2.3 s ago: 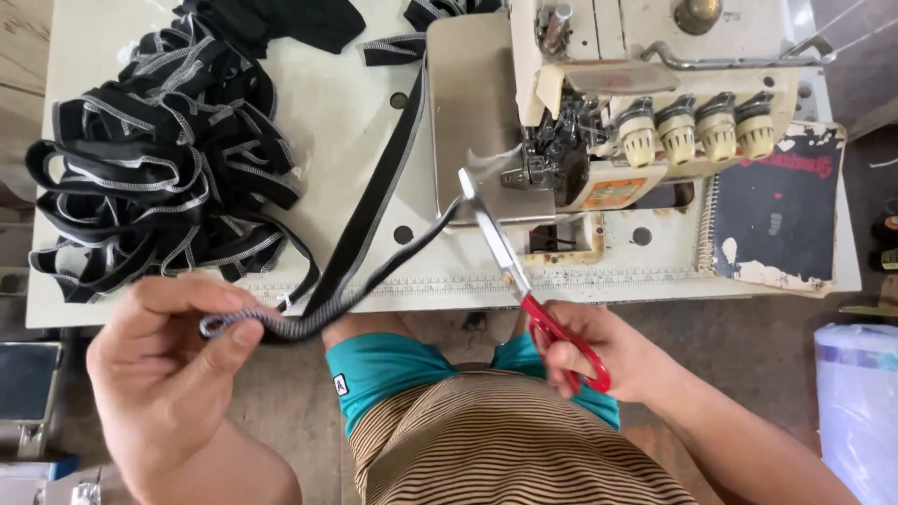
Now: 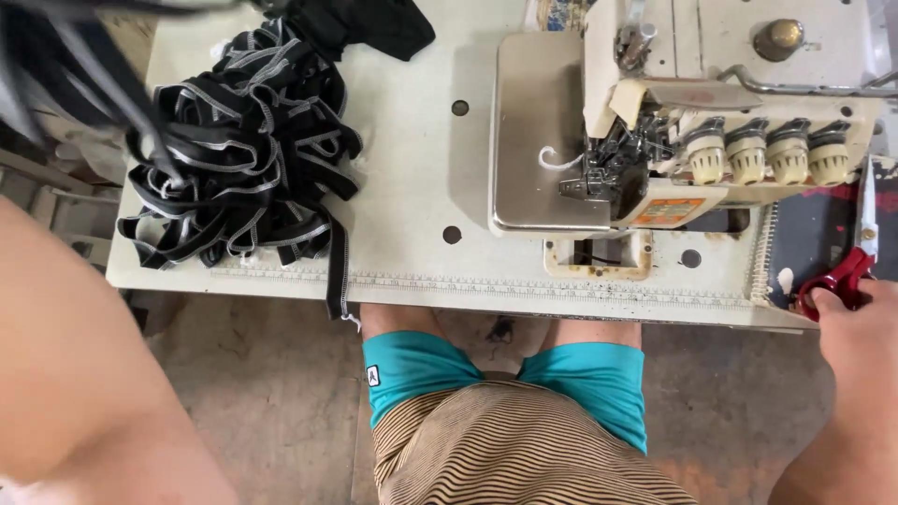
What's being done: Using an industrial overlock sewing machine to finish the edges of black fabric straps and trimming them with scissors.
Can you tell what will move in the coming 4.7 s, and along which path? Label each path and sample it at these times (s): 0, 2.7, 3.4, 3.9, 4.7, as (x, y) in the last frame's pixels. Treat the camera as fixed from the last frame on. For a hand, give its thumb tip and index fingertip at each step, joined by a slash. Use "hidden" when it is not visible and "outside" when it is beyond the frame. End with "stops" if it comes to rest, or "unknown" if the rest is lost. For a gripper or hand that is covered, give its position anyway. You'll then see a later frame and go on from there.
red-handled scissors: (856, 261) (867, 263) (768, 410) (673, 397) outside
black strap with white stitched edge: (91, 70) (270, 107) stops
plain black fabric strip: hidden (363, 309) (500, 311) (458, 239) (448, 276)
left hand: (175, 20)/outside (230, 402)/(244, 289) (514, 269)/(579, 169) (563, 318)/(634, 243) (535, 398)/(551, 393)
right hand: (818, 290)/(830, 302) (838, 297)/(850, 314) (801, 462)/(762, 455) (742, 457)/(666, 415) (810, 335)/(799, 346)

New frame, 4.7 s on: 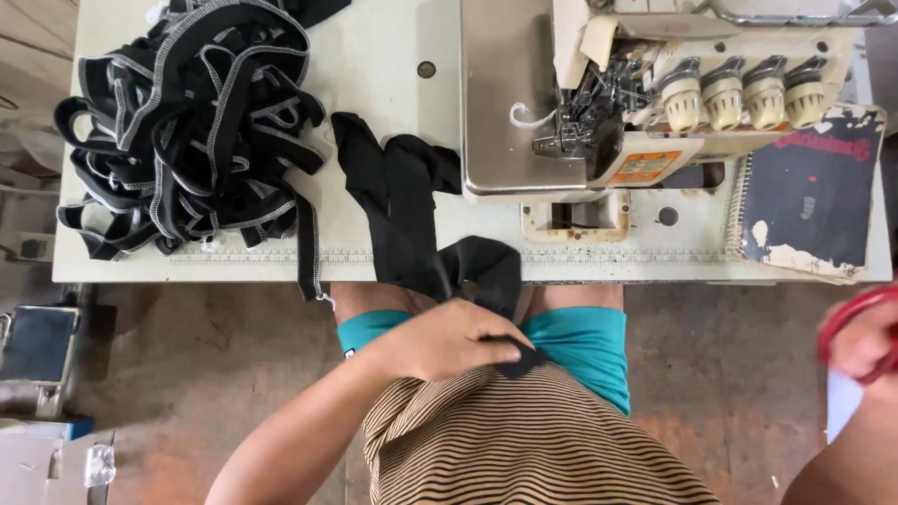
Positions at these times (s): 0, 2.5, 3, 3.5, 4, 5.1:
red-handled scissors: (863, 320) (816, 187) stops
plain black fabric strip: (421, 238) (392, 317) (560, 231) (581, 219) (548, 223) (555, 231)
right hand: (778, 281)/(769, 292) (598, 338)/(601, 311) (555, 307)/(557, 222) (560, 258)/(589, 168) (555, 293)/(566, 276) (548, 326)/(571, 326)

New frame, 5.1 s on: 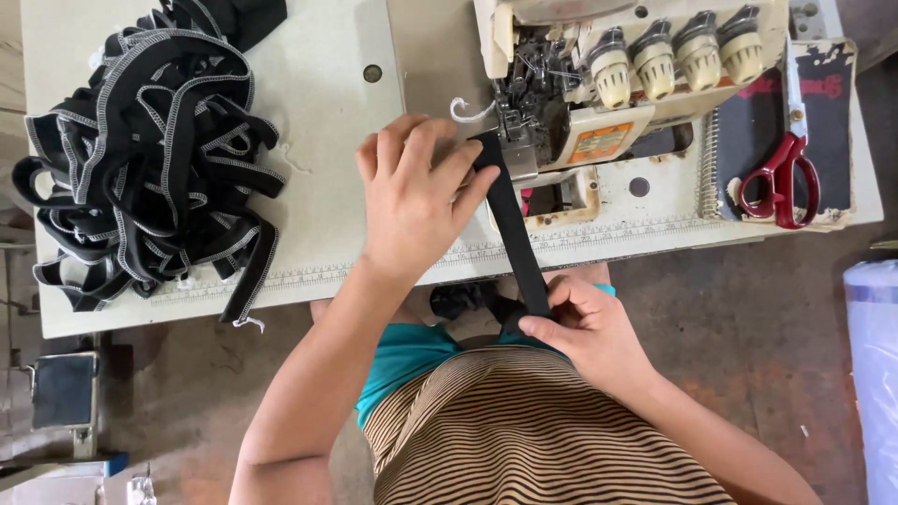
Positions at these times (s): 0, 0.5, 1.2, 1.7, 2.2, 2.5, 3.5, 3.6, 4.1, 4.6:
left hand: (495, 164)/(474, 152) (519, 161)/(495, 136) (502, 172)/(518, 171) (506, 171)/(518, 169) (506, 172)/(520, 169) (504, 173)/(526, 166) (500, 172)/(518, 171) stops
right hand: (527, 329)/(549, 327) (531, 320)/(548, 317) (514, 328)/(531, 326) (517, 327)/(532, 327) (507, 306)/(528, 309) (517, 344)/(536, 335) (515, 341)/(537, 335) (509, 323)/(531, 319) (512, 330)/(531, 327) (507, 306)/(532, 310)

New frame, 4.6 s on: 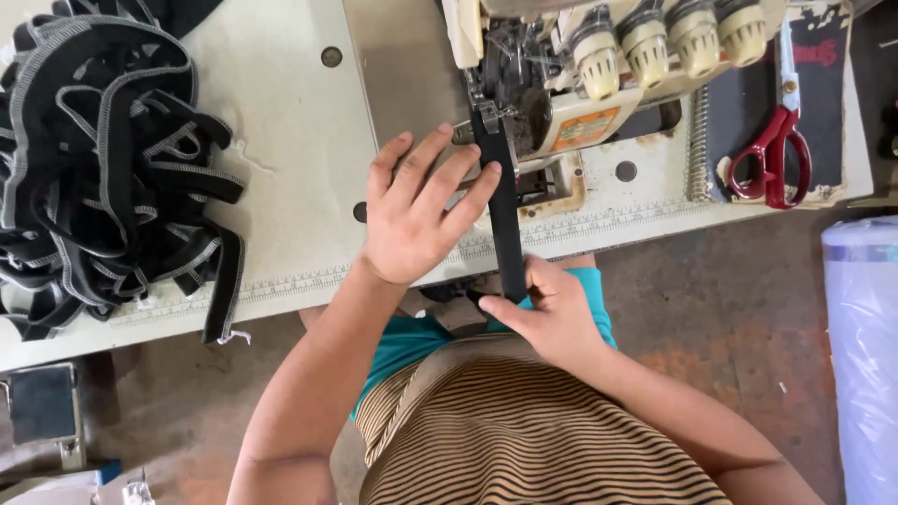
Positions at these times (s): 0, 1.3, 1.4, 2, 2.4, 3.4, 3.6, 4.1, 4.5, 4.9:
right hand: (495, 308)/(522, 311) (498, 335)/(517, 329) (502, 339)/(521, 332) (496, 324)/(514, 318) (503, 338)/(524, 332) (510, 345)/(522, 346) (495, 321)/(526, 328) (498, 325)/(531, 328) (500, 316)/(524, 318) (501, 330)/(519, 328)

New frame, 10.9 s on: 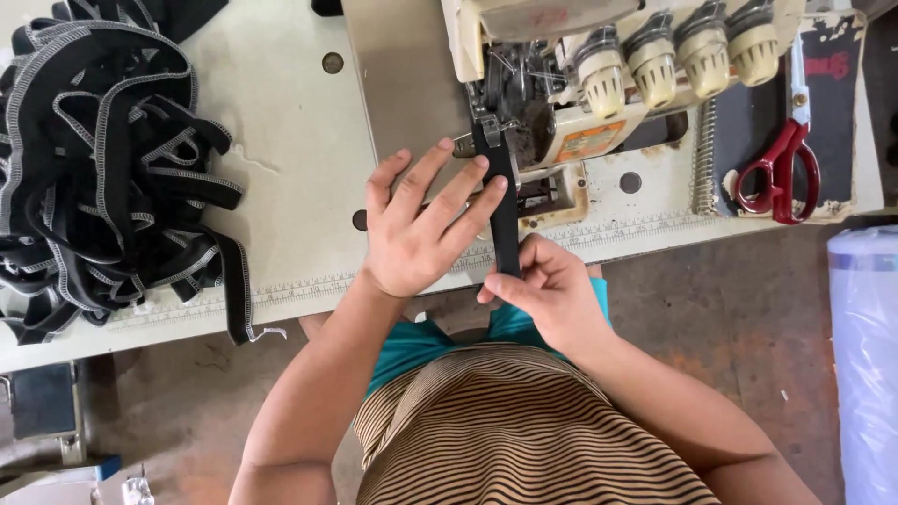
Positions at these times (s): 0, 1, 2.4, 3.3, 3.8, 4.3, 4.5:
right hand: (493, 284)/(518, 286) (496, 318)/(511, 317) (496, 339)/(523, 338) (489, 310)/(514, 310) (483, 287)/(504, 289) (495, 278)/(513, 283) (486, 289)/(509, 291)

